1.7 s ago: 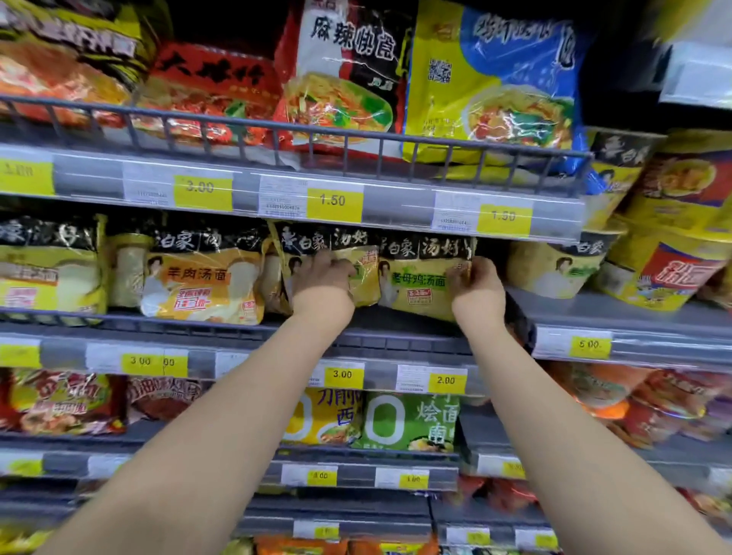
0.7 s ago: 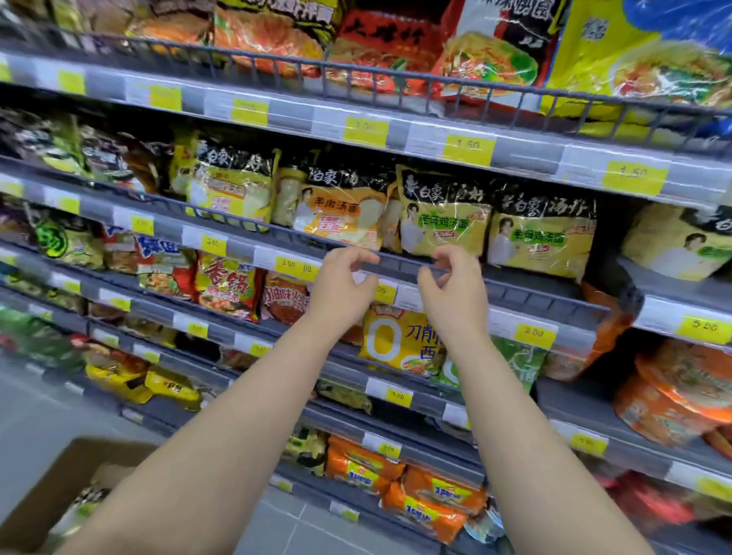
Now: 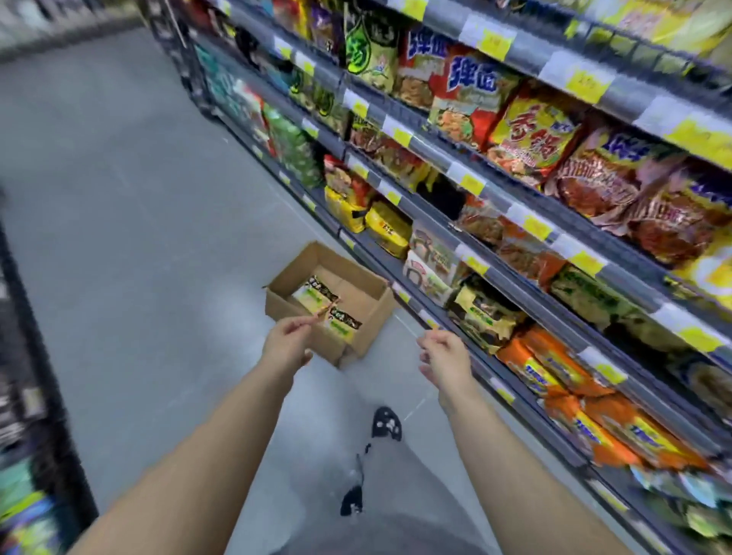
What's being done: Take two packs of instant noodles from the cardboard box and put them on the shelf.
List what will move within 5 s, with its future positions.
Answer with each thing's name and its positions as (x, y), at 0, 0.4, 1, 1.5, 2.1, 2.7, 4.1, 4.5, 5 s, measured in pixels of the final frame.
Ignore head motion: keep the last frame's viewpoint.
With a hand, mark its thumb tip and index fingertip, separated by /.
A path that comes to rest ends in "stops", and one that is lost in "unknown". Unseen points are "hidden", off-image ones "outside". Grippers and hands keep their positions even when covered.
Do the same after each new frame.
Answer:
yellow-green chicken soup noodle pack: (315, 295) (315, 295) (315, 295) (315, 295) (319, 295) (314, 271) (517, 145) (719, 121) outside
yellow-green chicken soup noodle pack: (342, 324) (342, 324) (342, 324) (342, 324) (339, 326) (343, 308) (575, 297) outside outside
left hand: (311, 328)/(317, 323) (256, 267)/(260, 269) (272, 216)/(273, 213) (303, 276)/(309, 271) (312, 295)/(308, 291) (319, 270)/(314, 265) (516, 111)/(507, 113) outside/(684, 68) outside
right hand: (422, 344)/(423, 339) (370, 294)/(371, 292) (336, 243)/(336, 242) (329, 297)/(337, 295) (344, 322)/(361, 327) (338, 304)/(348, 313) (578, 299)/(594, 330) outside outside

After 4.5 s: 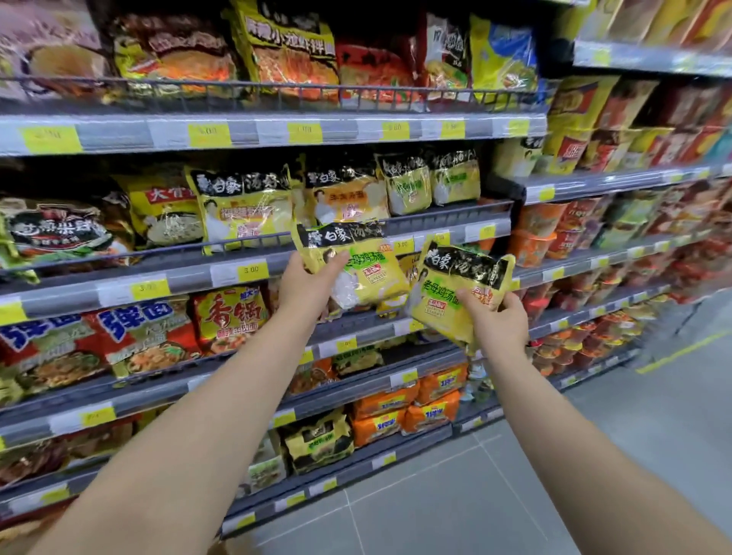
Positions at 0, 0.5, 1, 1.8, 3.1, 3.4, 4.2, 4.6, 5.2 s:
yellow-green chicken soup noodle pack: (352, 263) (417, 185) (422, 186) (411, 187) (411, 188) (411, 188) (414, 186) (413, 187) (422, 185)
yellow-green chicken soup noodle pack: (460, 291) (505, 187) (510, 167) (467, 182) (465, 177) (469, 176) stops
left hand: (346, 243)/(305, 248) (412, 185)/(391, 179) (408, 186)/(384, 177) (431, 199)/(426, 185) (464, 196)/(450, 192) (471, 195)/(461, 193) (405, 200)/(400, 201) (411, 192)/(389, 197) (404, 189)/(393, 186)
right hand: (462, 288)/(479, 300) (509, 195)/(522, 208) (520, 174)/(531, 165) (481, 184)/(488, 184) (488, 188)/(479, 174) (483, 193)/(479, 196) (440, 188)/(433, 180) (450, 189)/(440, 184) (453, 191)/(441, 177)

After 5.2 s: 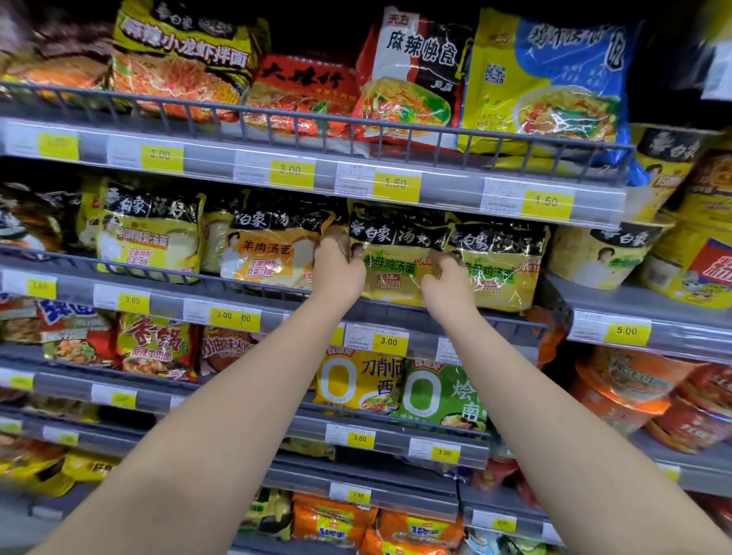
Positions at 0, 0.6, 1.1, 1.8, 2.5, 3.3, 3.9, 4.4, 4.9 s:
orange and black lamb soup noodle pack: (274, 243) (274, 244) (295, 248) (275, 251) stops
yellow and black pork bone noodle pack: (151, 231) (151, 231) (151, 231) (172, 233) (204, 238) (205, 236) (197, 245) stops
left hand: (352, 255)/(344, 246) (245, 255)/(226, 250) (274, 258)/(264, 246) (139, 236)/(117, 221) (154, 240)/(149, 219) (152, 232)/(141, 215) (138, 213)/(155, 203) outside outside
right hand: (430, 276)/(429, 251) (307, 252)/(318, 241) (319, 243)/(334, 242) (194, 239)/(215, 223) (202, 235)/(223, 224) (222, 247)/(244, 231) (154, 212)/(167, 219) outside outside

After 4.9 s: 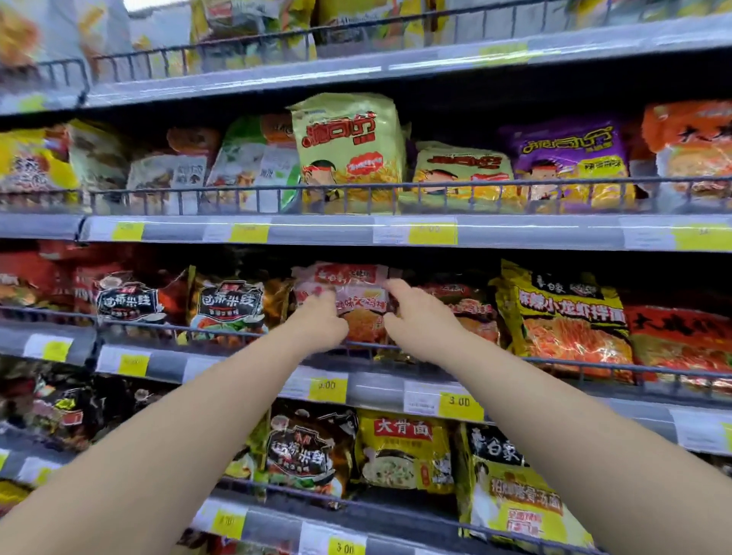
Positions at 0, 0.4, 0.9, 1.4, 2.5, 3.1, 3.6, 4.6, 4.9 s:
black and red spicy noodle pack: (463, 311) (463, 311) (432, 318) (449, 315) (422, 313) stops
yellow and black crayfish noodle pack: (568, 323) (568, 323) (568, 323) (568, 323) (549, 325) (552, 329) (513, 320) stops
red noodle pack: (681, 343) (681, 343) (681, 343) (681, 343) (681, 343) (669, 331) (685, 338) (639, 327) (639, 327)
left hand: (337, 323)/(330, 303) (340, 319)/(347, 284) (359, 304)/(367, 288) (417, 328)/(407, 289) (530, 349)/(534, 302) (552, 330)/(558, 303) (673, 360)/(640, 323) outside/(713, 263) outside/(676, 279)
right hand: (385, 309)/(382, 280) (374, 305)/(366, 282) (421, 302)/(408, 283) (462, 329)/(484, 358) (607, 326)/(599, 319) (658, 334)/(637, 327) (723, 343)/outside outside outside

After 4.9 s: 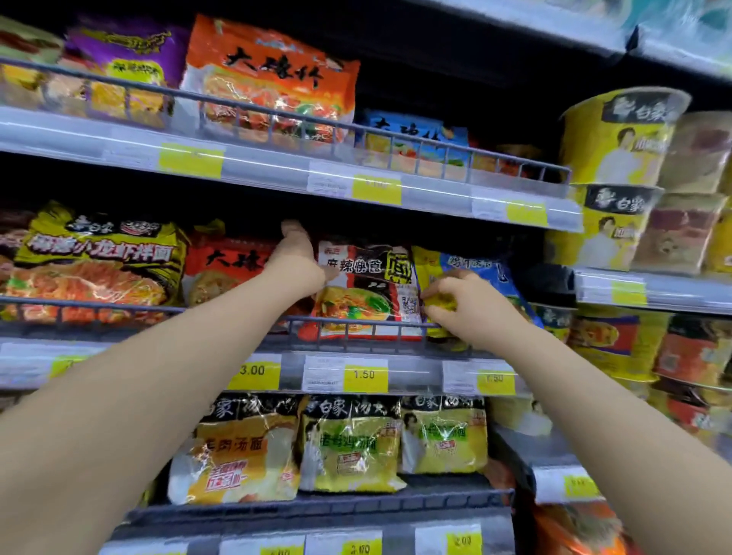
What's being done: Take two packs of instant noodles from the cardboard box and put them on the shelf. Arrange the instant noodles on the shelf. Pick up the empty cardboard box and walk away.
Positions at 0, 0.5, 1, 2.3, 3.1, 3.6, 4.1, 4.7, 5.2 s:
white, red and black noodle pack: (366, 292) (383, 291) (367, 278) (367, 278) hidden hidden hidden hidden hidden
blue and yellow noodle pack: (475, 292) (474, 299) (485, 301) (479, 339) hidden hidden hidden hidden hidden
left hand: (339, 269)/(289, 227) (361, 318)/(375, 257) (452, 310)/(450, 281) (232, 417)/(239, 410) unknown
right hand: (424, 308)/(418, 296) (469, 293)/(465, 301) (544, 324)/(543, 312) (282, 423)/(285, 413) unknown

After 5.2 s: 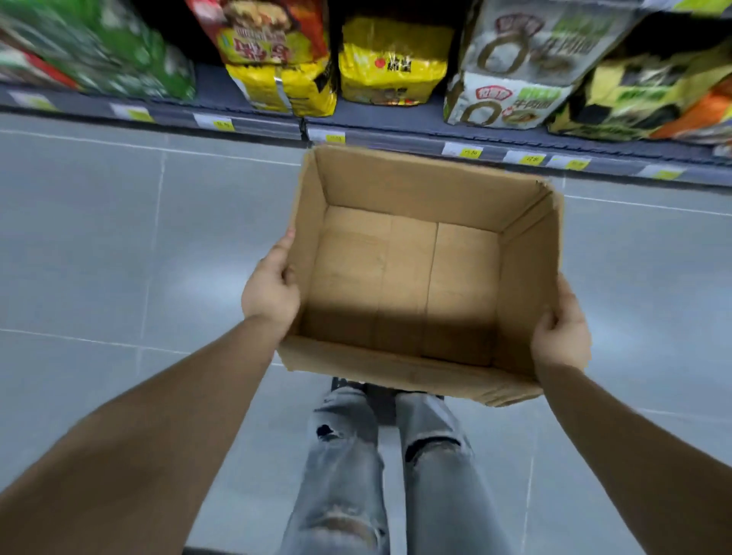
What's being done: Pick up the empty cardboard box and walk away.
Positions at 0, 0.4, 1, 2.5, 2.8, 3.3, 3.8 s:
open cardboard box: (421, 275) (512, 370) outside outside outside outside outside
left hand: (283, 268)/(287, 229) (286, 294)/(316, 218) outside outside outside outside outside
right hand: (551, 314)/(557, 273) outside outside outside outside outside outside

